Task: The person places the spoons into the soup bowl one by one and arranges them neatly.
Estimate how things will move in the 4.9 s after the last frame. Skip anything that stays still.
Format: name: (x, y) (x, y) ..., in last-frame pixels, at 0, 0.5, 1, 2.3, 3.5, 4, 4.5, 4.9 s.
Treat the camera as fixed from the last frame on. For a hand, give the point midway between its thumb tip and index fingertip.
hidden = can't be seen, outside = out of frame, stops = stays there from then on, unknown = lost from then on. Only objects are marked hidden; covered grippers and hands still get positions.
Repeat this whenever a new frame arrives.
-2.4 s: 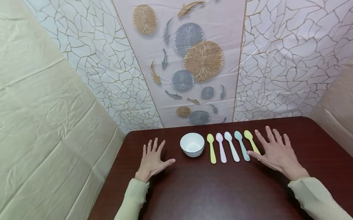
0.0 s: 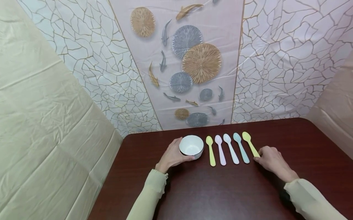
yellow plastic spoon: (250, 144) (250, 144) (252, 142) (248, 135) (217, 142) (212, 145) (206, 147) (202, 148)
right hand: (259, 158) (261, 157) (263, 153) (263, 139) (233, 142) (226, 144) (219, 144) (214, 145)

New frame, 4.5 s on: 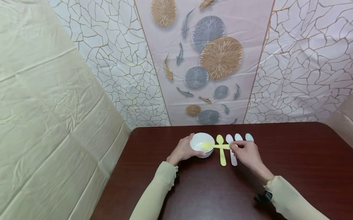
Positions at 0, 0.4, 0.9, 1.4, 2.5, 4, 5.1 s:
yellow plastic spoon: (217, 146) (213, 147) (210, 148) stops
right hand: (233, 144) (227, 145) (222, 147) (220, 147) (234, 146) (260, 153) (263, 160)

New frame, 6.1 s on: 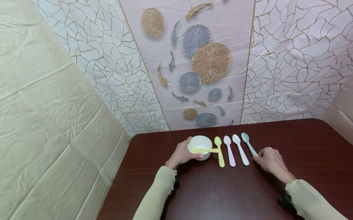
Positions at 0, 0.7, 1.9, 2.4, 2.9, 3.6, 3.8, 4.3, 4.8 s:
teal plastic spoon: (250, 146) (253, 145) (257, 142) (256, 140) (251, 139) (241, 139) (236, 139) (226, 138) (220, 140)
right hand: (259, 159) (261, 157) (266, 150) (266, 146) (264, 144) (254, 141) (250, 140) (240, 137) (233, 139)

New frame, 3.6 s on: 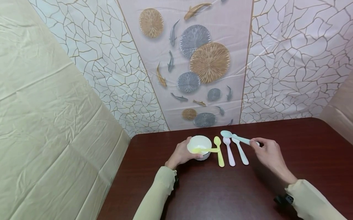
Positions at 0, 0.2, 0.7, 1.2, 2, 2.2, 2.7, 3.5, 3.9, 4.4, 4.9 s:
teal plastic spoon: (240, 139) (236, 138) (226, 138) (220, 140) (209, 144) (208, 145) stops
right hand: (253, 140) (249, 139) (239, 137) (232, 138) (222, 142) (221, 142) (218, 143) (218, 143) (220, 142) (227, 142) (232, 143)

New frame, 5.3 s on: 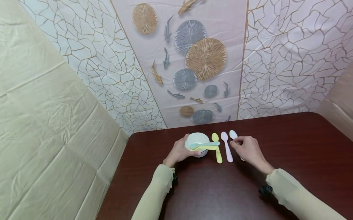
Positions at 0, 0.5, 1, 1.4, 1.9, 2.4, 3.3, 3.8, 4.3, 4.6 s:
right hand: (234, 142) (238, 144) (242, 147) (243, 148) (244, 151) (244, 152) (245, 155) stops

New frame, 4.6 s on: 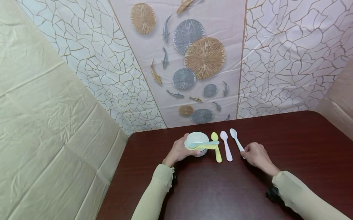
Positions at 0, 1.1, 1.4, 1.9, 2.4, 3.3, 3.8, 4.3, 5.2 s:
white plastic spoon: (238, 142) (242, 139) (243, 138) (245, 136) (245, 135) (241, 130) (236, 131) (230, 133) (220, 137)
right hand: (245, 154) (250, 149) (252, 147) (254, 143) (255, 139) (254, 132) (250, 132) (245, 133) (234, 135)

